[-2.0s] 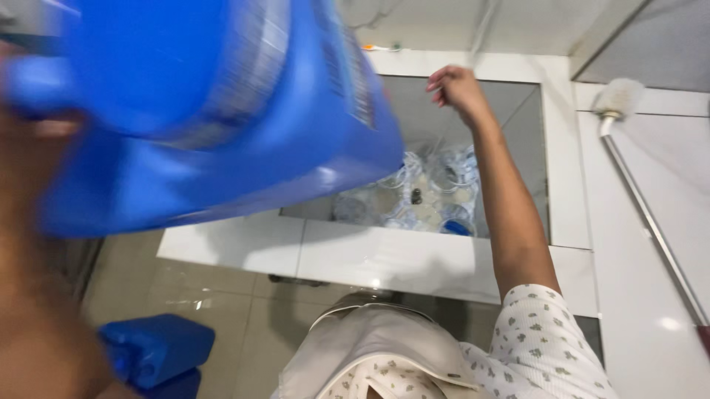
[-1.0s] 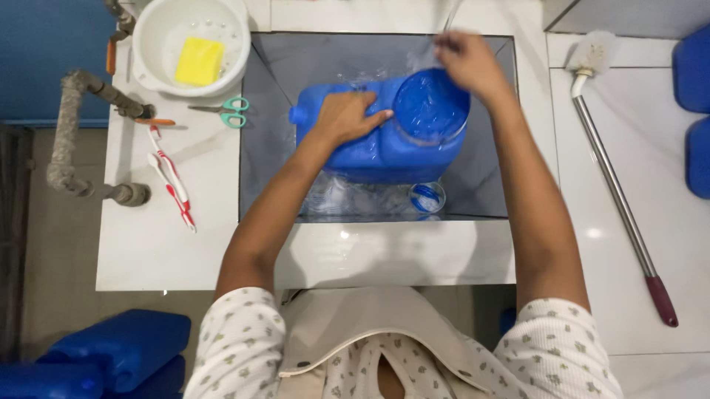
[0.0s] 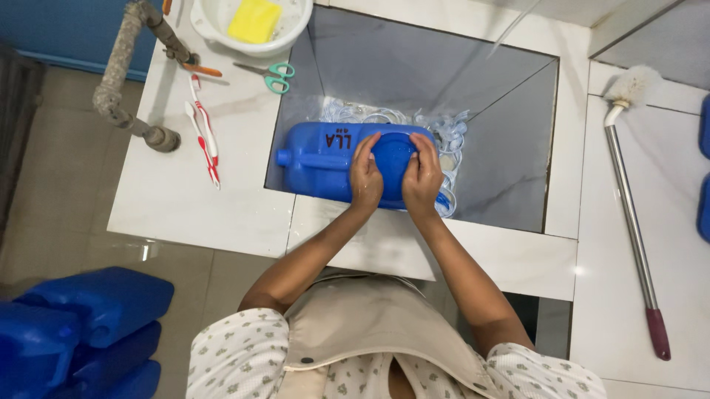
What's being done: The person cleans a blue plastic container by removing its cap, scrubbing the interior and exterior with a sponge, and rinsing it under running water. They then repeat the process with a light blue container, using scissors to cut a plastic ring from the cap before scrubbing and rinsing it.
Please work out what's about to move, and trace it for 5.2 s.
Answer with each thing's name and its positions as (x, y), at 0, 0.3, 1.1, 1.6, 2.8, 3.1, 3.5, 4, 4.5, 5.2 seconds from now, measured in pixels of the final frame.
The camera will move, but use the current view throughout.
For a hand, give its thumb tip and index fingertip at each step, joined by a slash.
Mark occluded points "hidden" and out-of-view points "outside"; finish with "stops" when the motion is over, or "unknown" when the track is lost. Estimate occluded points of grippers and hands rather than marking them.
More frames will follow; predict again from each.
round blue screw cap: (394, 163) (391, 162) (388, 168) (389, 158) (396, 172) (398, 173) (408, 179) (402, 168) (244, 151) (258, 120)
scissors with mint green handles: (270, 75) (270, 75) (270, 75) (270, 75) (270, 75) (270, 75) (270, 75) (270, 75) (273, 78) (303, 159)
printed plastic seal ring: hidden hidden hidden hidden hidden hidden hidden hidden (219, 143) (260, 119)
left hand: (369, 157)/(379, 134) (368, 154)/(375, 128) (370, 191)/(349, 163) (375, 129)/(369, 113) (390, 158)/(378, 134) (378, 181)/(381, 178) (389, 194)/(388, 204) (389, 165)/(378, 153) (244, 164)/(233, 158) (264, 135)/(248, 120)
right hand: (417, 155)/(412, 137) (411, 149)/(406, 133) (352, 120)/(344, 114) (435, 162)/(444, 137) (408, 171)/(415, 147) (382, 145)/(368, 147) (377, 137)/(370, 143) (403, 137)/(396, 126) (301, 83)/(303, 70) (334, 160)/(337, 168)

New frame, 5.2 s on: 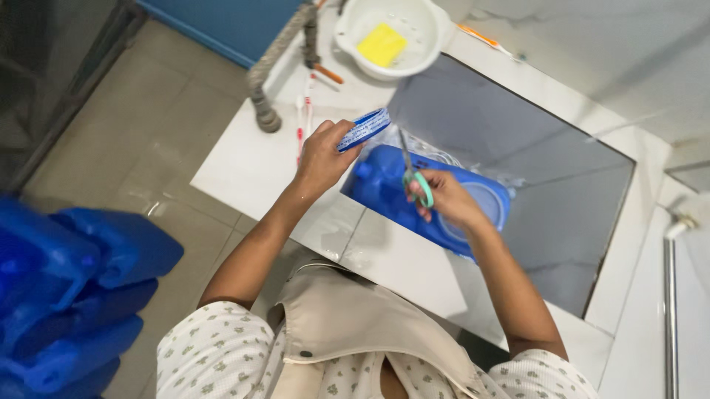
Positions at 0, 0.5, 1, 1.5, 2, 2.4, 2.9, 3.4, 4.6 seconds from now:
round blue screw cap: (364, 130) (435, 127) (453, 144) (450, 151) (449, 147) (448, 147) (440, 130) (357, 69) (458, 123)
scissors with mint green handles: (413, 175) (467, 197) (447, 186) (478, 147) (463, 140) (458, 130) (529, 92) (463, 109) (340, 121)
yellow sponge: (382, 44) (382, 44) (382, 44) (382, 44) (382, 44) (382, 44) (382, 44) (382, 44) (426, 96)
printed plastic seal ring: (365, 130) (429, 145) (434, 142) (432, 151) (428, 146) (426, 143) (474, 123) (453, 110) hidden
left hand: (363, 144)/(355, 127) (408, 157)/(419, 143) (423, 156)/(425, 143) (423, 163)/(428, 146) (423, 157)/(431, 142) (428, 156)/(430, 138) (402, 144)/(395, 99) (331, 80)/(332, 55) (409, 100)/(435, 110)
right hand: (411, 185)/(407, 193) (464, 191)/(445, 219) (431, 188)/(422, 204) (445, 158)/(472, 142) (448, 154)/(463, 140) (456, 138)/(465, 130) (520, 107)/(529, 106) (463, 124)/(473, 121) (421, 107)/(429, 85)

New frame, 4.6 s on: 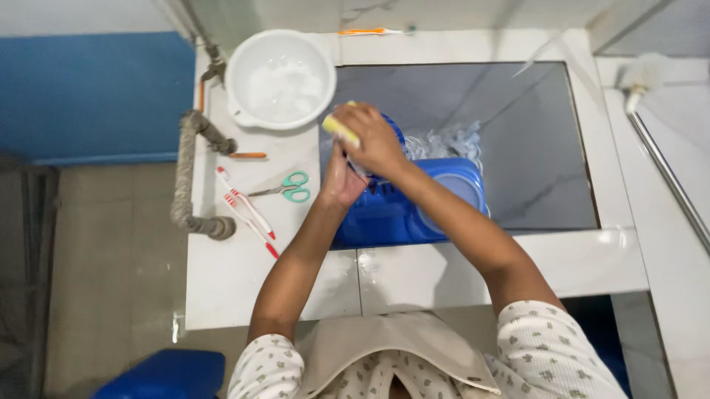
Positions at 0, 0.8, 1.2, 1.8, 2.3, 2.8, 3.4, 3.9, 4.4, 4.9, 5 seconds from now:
blue plastic jerry can: (402, 211) (402, 211) (402, 211) (402, 211) (402, 211) (413, 195) (444, 147) (407, 143) (391, 149) (390, 153) (388, 155)
round blue screw cap: (383, 139) (300, 149) (287, 156) stops
yellow sponge: (342, 130) (464, 140) (449, 187) (448, 166) (444, 166) (423, 167) (436, 118) (402, 173) (420, 197) (375, 169) (388, 111)
translucent round inner lid: (453, 199) (453, 199) (445, 204) (446, 205) (386, 178) (284, 154) stops
left hand: (333, 132)/(361, 125) (326, 170)/(317, 144) (421, 170)/(434, 168) (426, 182)/(427, 176) (357, 175)/(358, 154) (397, 207)/(382, 185) (423, 130)/(400, 142) (355, 140)/(341, 151) (336, 149)/(325, 163) (334, 156)/(325, 170) (334, 155)/(323, 169)
right hand: (345, 137)/(341, 115) (466, 148)/(471, 133) (435, 208)/(431, 196) (443, 170)/(444, 158) (447, 171)/(439, 161) (438, 166)/(418, 164) (435, 119)/(440, 107) (401, 196)/(396, 173) (409, 198)/(407, 185) (378, 179)/(378, 164) (394, 124)/(397, 113)

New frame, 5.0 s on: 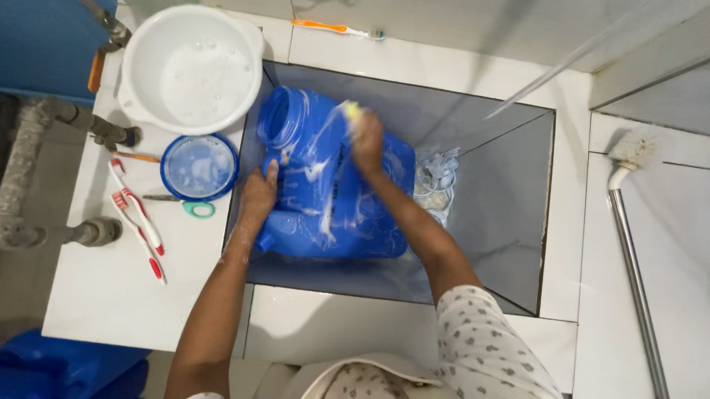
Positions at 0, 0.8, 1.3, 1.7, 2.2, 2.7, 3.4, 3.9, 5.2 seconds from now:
blue plastic jerry can: (333, 177) (357, 212) (360, 194) (355, 189) (371, 171) (369, 178) (400, 188) (409, 196) (396, 185)
yellow sponge: (352, 115) (402, 150) (415, 138) (391, 91) (421, 172) (416, 198) (430, 159) (454, 116) (480, 124)
left hand: (274, 161)/(265, 170) (320, 182)/(319, 176) (343, 166)/(327, 143) (343, 171)/(334, 152) (376, 134)/(358, 117) (367, 124)/(347, 90) (401, 161)/(385, 147) (419, 182)/(411, 166) (397, 156)/(385, 143)
right hand: (356, 131)/(362, 118) (411, 144)/(400, 150) (400, 140)/(408, 127) (385, 87)/(388, 84) (395, 184)/(403, 169) (395, 229)/(417, 189) (418, 168)/(429, 147) (439, 69)/(441, 82) (499, 102)/(468, 93)

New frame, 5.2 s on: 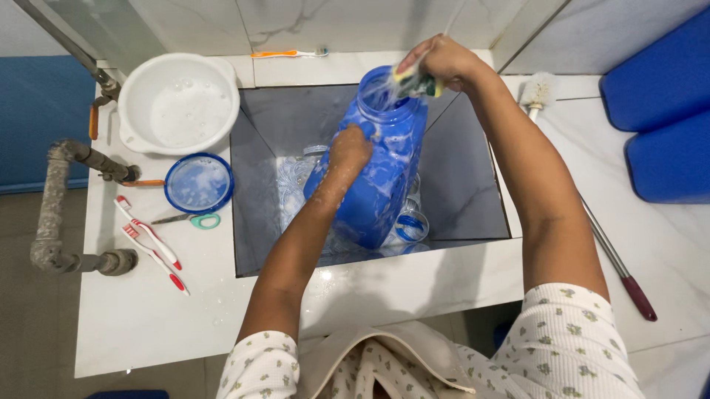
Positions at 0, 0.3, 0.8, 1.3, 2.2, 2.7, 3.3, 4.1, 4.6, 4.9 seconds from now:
blue plastic jerry can: (372, 164) (370, 161) (377, 167) (369, 162) (367, 156) (374, 167) (396, 158) (396, 155) (393, 154) (375, 162)
yellow sponge: (416, 80) (417, 69) (287, 68) (181, 117) stops
left hand: (366, 142)/(354, 135) (365, 141)/(355, 134) (375, 138)/(369, 127) (373, 135)/(361, 129) (361, 134)/(350, 130) (366, 154)/(354, 144) (409, 107)/(407, 97) (434, 125)/(435, 102) (400, 104)/(403, 98) (374, 133)/(355, 129)
right hand: (426, 69)/(403, 69) (428, 56)/(418, 64) (299, 76)/(292, 44) (419, 71)/(408, 77) (415, 70)/(406, 76) (414, 70)/(408, 73) (418, 67)/(405, 74) (411, 62)/(392, 64) (412, 74)/(403, 78) (410, 78)/(404, 79)

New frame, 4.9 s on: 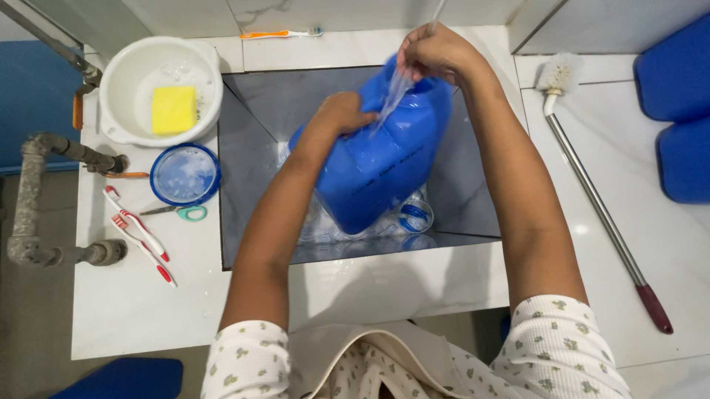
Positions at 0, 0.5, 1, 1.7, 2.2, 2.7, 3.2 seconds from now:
blue plastic jerry can: (375, 150) (345, 171) (295, 173) (288, 172) (330, 160) (365, 152) (358, 147)
left hand: (375, 119)/(355, 114) (317, 164)/(311, 154) (257, 196)/(248, 199) (240, 176)/(226, 202) (303, 154)/(292, 144) (369, 122)/(357, 108) (369, 105)/(366, 113)
right hand: (411, 59)/(404, 61) (404, 60)/(395, 64) (388, 109)/(388, 110) (377, 111)/(377, 118) (393, 62)/(388, 73) (393, 54)/(382, 60) (372, 132)/(365, 81)

